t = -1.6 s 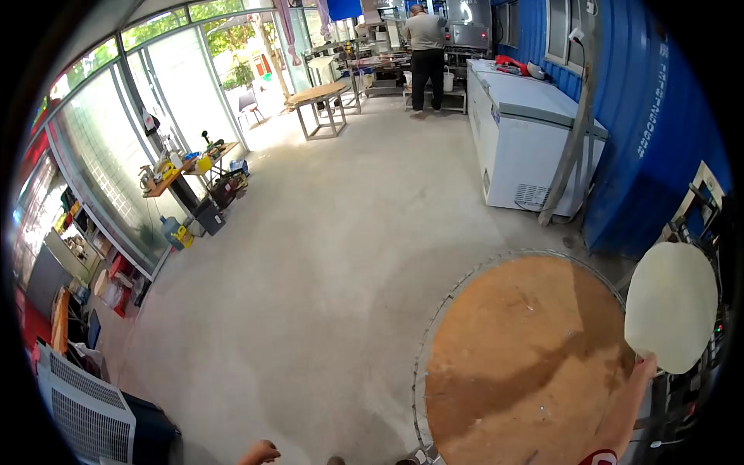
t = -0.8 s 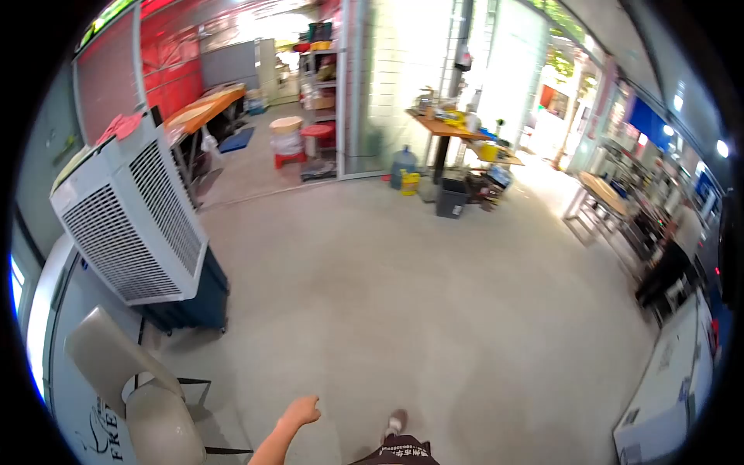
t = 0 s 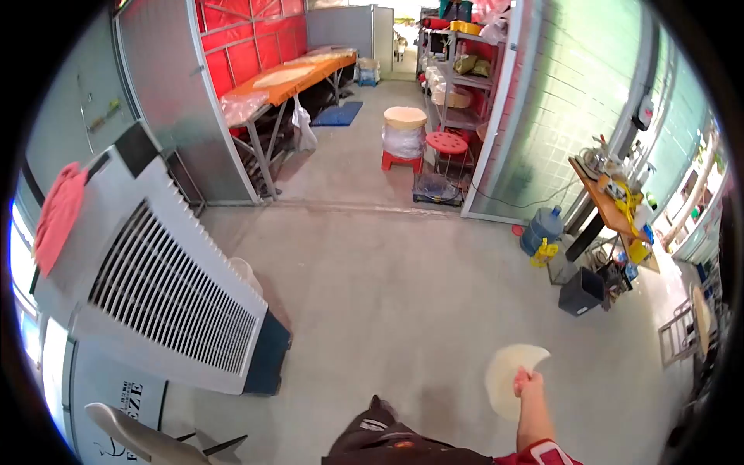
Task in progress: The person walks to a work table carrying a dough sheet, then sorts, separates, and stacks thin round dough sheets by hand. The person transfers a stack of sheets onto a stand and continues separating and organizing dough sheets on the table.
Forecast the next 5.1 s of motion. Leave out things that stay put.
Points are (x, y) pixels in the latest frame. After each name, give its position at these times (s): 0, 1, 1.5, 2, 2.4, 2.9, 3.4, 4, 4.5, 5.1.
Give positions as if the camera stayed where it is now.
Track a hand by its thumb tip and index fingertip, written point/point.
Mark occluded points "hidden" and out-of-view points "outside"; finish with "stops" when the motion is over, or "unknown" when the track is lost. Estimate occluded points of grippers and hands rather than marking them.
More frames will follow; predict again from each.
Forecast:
thin round dough sheet stack: (511, 379) (375, 137) (348, 84) (333, 72) (317, 60) (281, 60) (281, 71) (277, 71) (277, 75) (279, 60)
left hand: outside (299, 223)/(292, 226) (325, 110)/(323, 108) (311, 108)/(310, 110) (319, 84)/(318, 87) (307, 72)/(305, 73) (280, 80)/(279, 81) (275, 82)/(276, 83) (274, 82)/(275, 83) (286, 78)/(284, 78)
right hand: (533, 372)/(527, 368) (393, 134)/(395, 137) (359, 79)/(362, 80) (335, 72)/(336, 72) (317, 60)/(319, 59) (293, 48)/(293, 50) (286, 75)/(284, 74) (281, 75)/(280, 75) (284, 80)/(282, 80) (285, 54)/(283, 55)

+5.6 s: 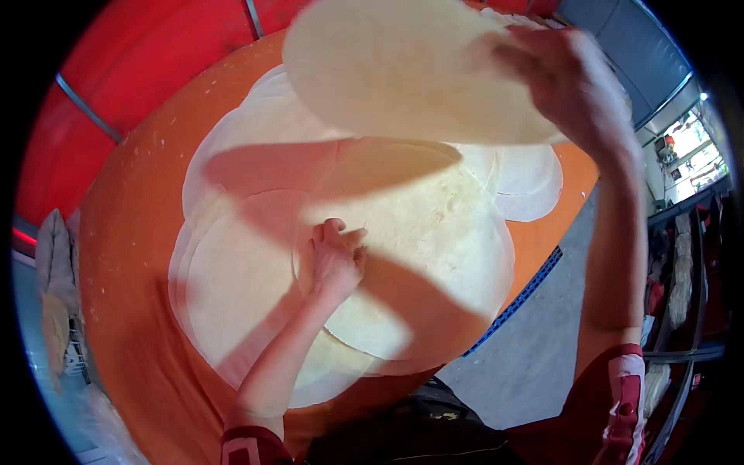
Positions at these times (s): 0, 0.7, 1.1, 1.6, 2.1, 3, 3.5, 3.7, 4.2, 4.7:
thin round dough sheet stack: (418, 72) (526, 108) (460, 197) (452, 198) stops
round dough sheet with dark speck: (403, 246) (402, 256) (339, 280) (333, 277) (331, 277) (333, 280) (335, 282) (331, 283) (337, 281) (339, 285)
left hand: (363, 252)/(361, 237) (315, 242)/(317, 231) (216, 286)/(265, 266) (224, 279)/(253, 257) (214, 282)/(249, 256) (225, 283)/(255, 262) (223, 288)/(253, 264) (213, 292)/(242, 267) (220, 291)/(251, 270) (217, 297)/(254, 277)
right hand: (517, 53)/(501, 39) (595, 111)/(582, 86) (429, 263)/(420, 231) (320, 278)/(311, 272) (313, 282)/(323, 284) (483, 209)/(478, 210) (360, 289)/(353, 279) (320, 292)/(312, 283) (315, 289)/(319, 287) (573, 202)/(571, 204)

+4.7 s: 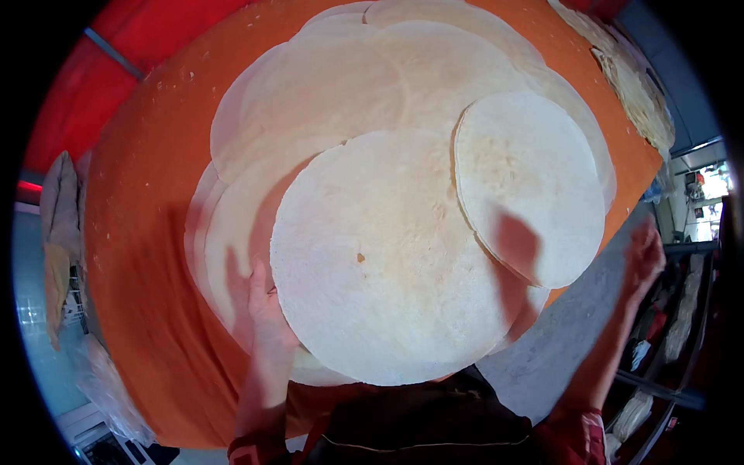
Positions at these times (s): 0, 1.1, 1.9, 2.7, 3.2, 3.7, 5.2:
thin round dough sheet stack: (530, 187) (402, 271) (423, 228) (263, 295) outside (279, 108) (438, 74)
round dough sheet with dark speck: (398, 258) (400, 283) hidden hidden hidden hidden hidden
thin round dough sheet: (246, 262) (246, 262) (303, 282) hidden hidden hidden hidden
left hand: (251, 261)/(301, 239) (309, 337)/(337, 324) (236, 323)/(205, 305) (204, 336)/(228, 323) (219, 226)/(225, 219) (243, 193)/(249, 180) (394, 155)/(397, 143)
right hand: (637, 226)/(632, 225) (393, 345)/(370, 317) (509, 259)/(500, 218) (291, 377)/(283, 360) unknown

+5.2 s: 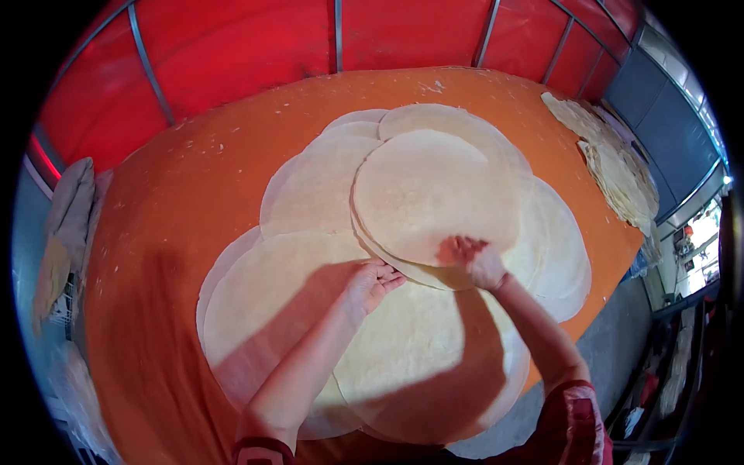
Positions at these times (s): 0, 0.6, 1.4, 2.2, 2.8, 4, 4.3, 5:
thin round dough sheet stack: (435, 198) (433, 209) (428, 352) (424, 337) (293, 296) (206, 391) (277, 373) (262, 390)
left hand: (392, 272)/(395, 260) (377, 279)/(376, 253) (328, 370)/(334, 364) (332, 386)/(360, 381) (219, 388)/(221, 390) (194, 402)/(222, 378) (208, 412)/(213, 406) (197, 422)/(182, 400)
right hand: (461, 259)/(455, 242) (441, 265)/(438, 248) (401, 418)/(397, 395) (425, 408)/(427, 402) (306, 363)/(298, 356) (188, 447)/(194, 414) (393, 360)/(384, 352) (359, 379)/(361, 376)

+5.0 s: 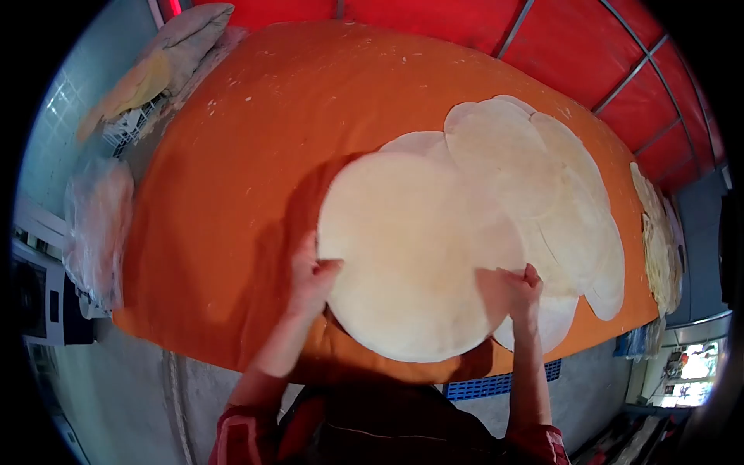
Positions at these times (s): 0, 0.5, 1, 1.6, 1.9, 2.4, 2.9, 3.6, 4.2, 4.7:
thin round dough sheet stack: (418, 256) (250, 262) (239, 277) (238, 274) (246, 283) (250, 266) (255, 257) stops
thin round dough sheet stack: hidden hidden hidden hidden hidden hidden (547, 253) (553, 147) (578, 218) (585, 223)
left hand: (341, 263)/(335, 232) (189, 319)/(188, 301) (149, 293)/(160, 298) (156, 301)/(145, 290) (186, 343)/(176, 326) (179, 304)/(166, 282) (270, 356)/(229, 309) (524, 286)/(530, 274) (550, 252)/(542, 243) (560, 248)/(557, 235)
right hand: (509, 271)/(512, 269) (329, 253)/(332, 238) (305, 183)/(317, 204) (317, 228)/(315, 216) (331, 217)/(330, 220) (316, 253)/(317, 256) (514, 258)/(516, 247) (578, 155)/(572, 143) (562, 255)/(565, 242) (564, 253)/(572, 240)

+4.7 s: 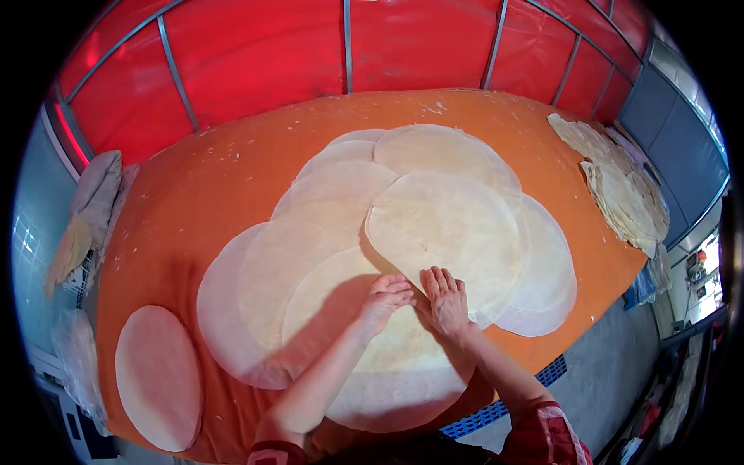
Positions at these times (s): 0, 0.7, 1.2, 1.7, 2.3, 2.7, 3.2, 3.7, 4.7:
thin round dough sheet stack: (444, 242) (369, 327) (350, 346) (235, 238) (249, 307) (288, 167) (338, 204) (335, 213) (443, 204)
left hand: (405, 296)/(405, 278) (289, 364)/(279, 342) (293, 384)/(286, 352) (218, 336)/(204, 333) (199, 332)/(209, 328) (205, 313)/(213, 307) (283, 266)/(284, 267) (291, 246)/(296, 244) (340, 425)/(352, 398)
right hand: (425, 295)/(431, 273) (369, 400)/(359, 375) (348, 409)/(342, 393) (254, 250)/(252, 234) (246, 372)/(239, 349) (315, 128)/(316, 124) (339, 252)/(336, 242) (342, 253)/(342, 250) (462, 260)/(450, 248)

